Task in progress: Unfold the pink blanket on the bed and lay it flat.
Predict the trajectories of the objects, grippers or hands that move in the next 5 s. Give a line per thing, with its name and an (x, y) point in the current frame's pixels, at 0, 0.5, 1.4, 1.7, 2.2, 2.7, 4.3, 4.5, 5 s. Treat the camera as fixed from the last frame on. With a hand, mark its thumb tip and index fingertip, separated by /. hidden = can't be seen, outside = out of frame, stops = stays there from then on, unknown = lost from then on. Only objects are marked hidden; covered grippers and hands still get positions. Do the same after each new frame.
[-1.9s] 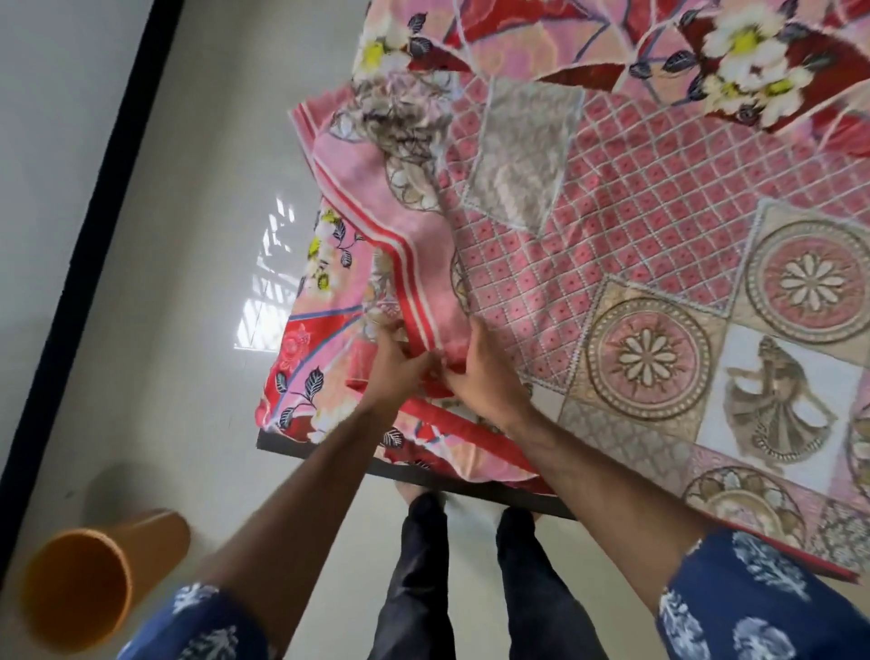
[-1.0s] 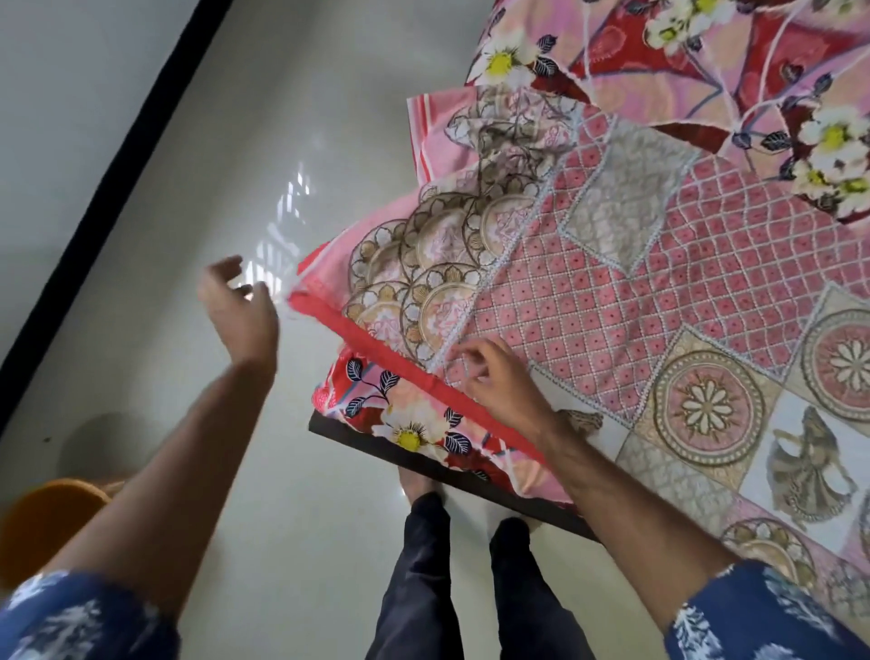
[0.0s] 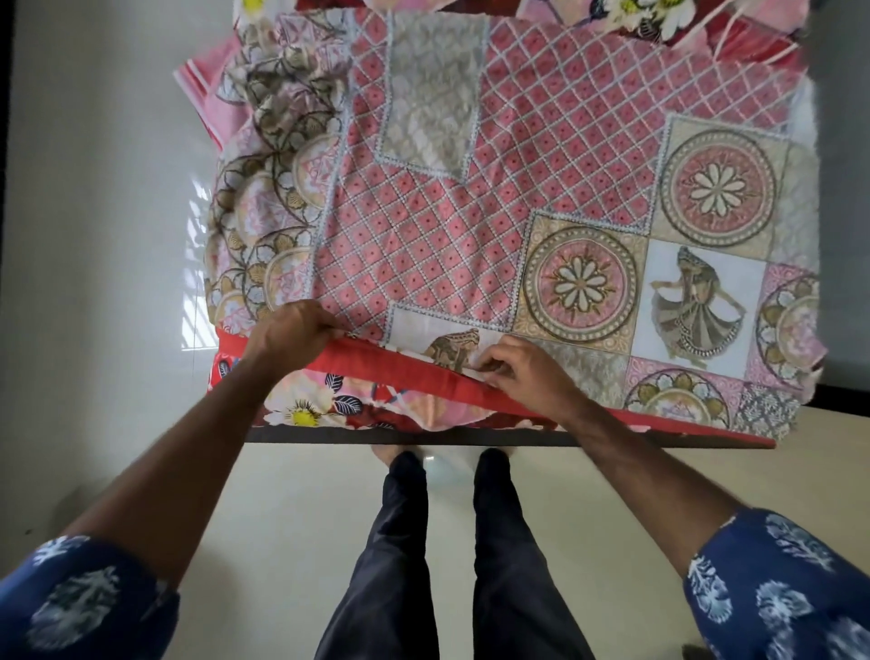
pink patterned blanket: (523, 211) (525, 219) (533, 209) (528, 205) (553, 213) (819, 519) hidden hidden hidden
left hand: (337, 326)/(339, 320) (330, 350)/(341, 330) (362, 334)/(322, 352) (388, 322)/(387, 325) (354, 323)/(365, 320) (117, 450)/(274, 405) unknown
right hand: (483, 379)/(478, 369) (499, 384)/(490, 363) (621, 382)/(618, 368) (679, 365)/(647, 373) (731, 344)/(696, 346) outside unknown

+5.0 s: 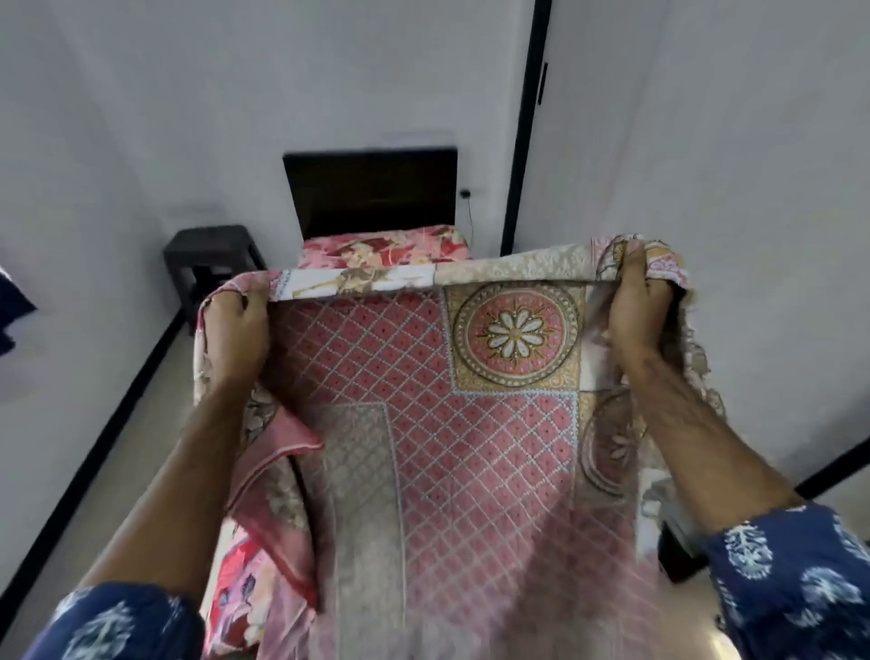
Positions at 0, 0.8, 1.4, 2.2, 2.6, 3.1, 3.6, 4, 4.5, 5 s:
pink patterned blanket: (449, 456) (474, 445) (378, 482) (416, 527) (430, 525) (451, 513) (440, 535) (464, 623) (519, 588) outside
left hand: (259, 278)/(288, 283) (365, 349)/(369, 363) (290, 338)/(303, 347) (499, 502)/(488, 489) (500, 498)/(485, 488) (451, 427)/(452, 427) (315, 392)/(301, 400) (58, 355)/(81, 349) unknown
right hand: (633, 244)/(618, 251) (498, 364)/(511, 345) (441, 464)/(433, 452) (560, 525)/(557, 505) (555, 514)/(560, 501) (538, 501)/(548, 504) (552, 509)/(558, 492) (576, 372)/(602, 378) (657, 399)/(670, 426) (854, 218)/(868, 223)

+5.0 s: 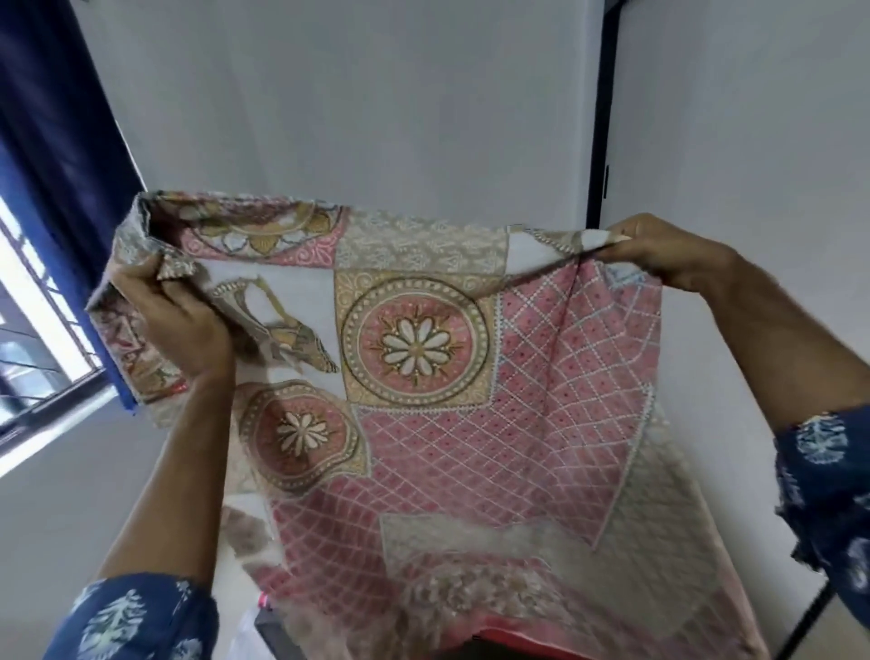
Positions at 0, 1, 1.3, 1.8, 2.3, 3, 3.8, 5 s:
pink patterned blanket: (455, 442) (396, 427) (419, 476) (444, 490) (454, 498) (443, 497) (491, 473) (485, 494)
left hand: (162, 287)/(144, 259) (296, 362)/(286, 360) (385, 452)/(385, 440) (495, 533)/(490, 522) (503, 527)/(495, 522) (514, 532)/(490, 518) (521, 514)/(498, 514) (532, 544)/(509, 539)
right hand: (591, 262)/(589, 264) (471, 351)/(472, 347) (482, 454)/(482, 442) (551, 502)/(554, 492) (536, 510)/(522, 483) (502, 452)/(500, 439) (579, 426)/(586, 420) (610, 548)/(611, 553)

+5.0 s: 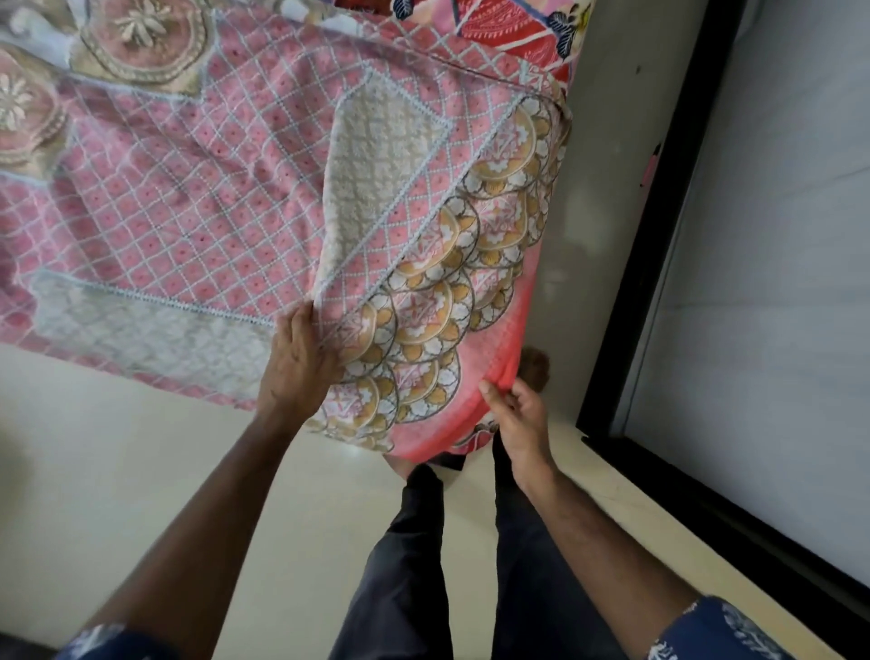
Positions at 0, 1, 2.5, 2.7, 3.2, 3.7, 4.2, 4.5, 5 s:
pink patterned blanket: (265, 218) (298, 223) (334, 175) (313, 161) (285, 186) (264, 188) stops
left hand: (337, 344)/(305, 315) (370, 381)/(349, 316) outside (489, 32)/outside (452, 159)/(439, 100) (150, 459)/(78, 382) outside outside outside
right hand: (478, 386)/(480, 386) (629, 326)/(626, 333) outside outside (551, 56)/(551, 20) (330, 317)/(310, 223) outside outside outside

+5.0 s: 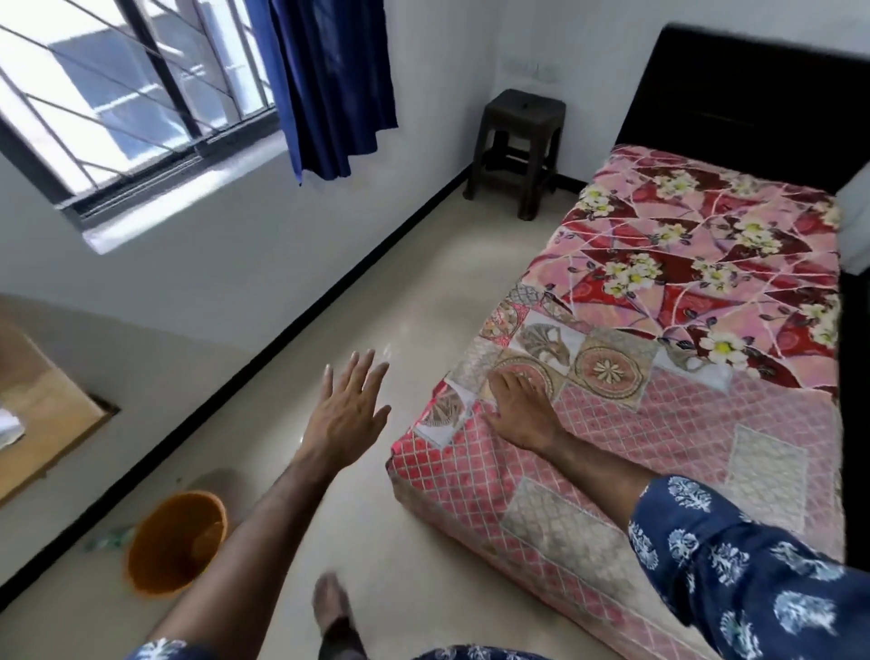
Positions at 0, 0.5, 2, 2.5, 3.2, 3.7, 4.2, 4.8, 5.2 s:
pink patterned blanket: (625, 442) (625, 442) (594, 431) (584, 418) (578, 419) (569, 429) (555, 419) (533, 415) (558, 427)
left hand: (387, 402)/(380, 357) (381, 290)/(395, 266) (525, 299)/(524, 298) (526, 280)/(518, 275) (528, 273)/(536, 283) (507, 302)/(502, 311) (497, 291)/(487, 295) (460, 291)/(453, 295) (459, 318)/(463, 323)
right hand: (481, 410)/(491, 371) (450, 346)/(478, 326) (503, 311)/(525, 327) (485, 308)/(510, 316) (473, 367)/(478, 372) (435, 429)/(441, 422) (404, 416)/(405, 405) (376, 405)/(374, 396) (398, 402)/(394, 418)

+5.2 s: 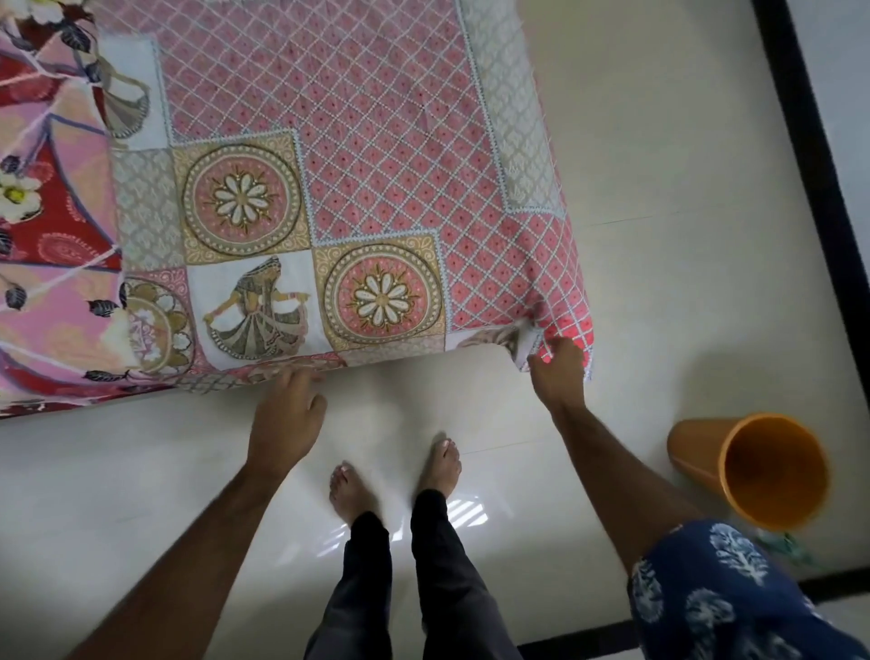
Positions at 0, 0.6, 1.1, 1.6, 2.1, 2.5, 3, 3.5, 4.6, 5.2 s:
pink patterned blanket: (353, 177) (335, 167) (361, 169) (329, 159) (331, 153) (331, 153) (331, 153) (337, 129) (349, 168) (349, 168)
left hand: (316, 396)/(318, 384) (445, 320)/(458, 275) (530, 246)/(527, 196) (555, 244)/(546, 201) (529, 156)/(487, 127) (518, 126)/(478, 120) (480, 61)/(439, 50) outside outside outside/(357, 20)
right hand: (525, 360)/(539, 352) (558, 318)/(598, 295) (615, 309)/(622, 318) (592, 239)/(583, 248) (624, 146)/(606, 149) (525, 19)/(491, 12) outside outside outside outside

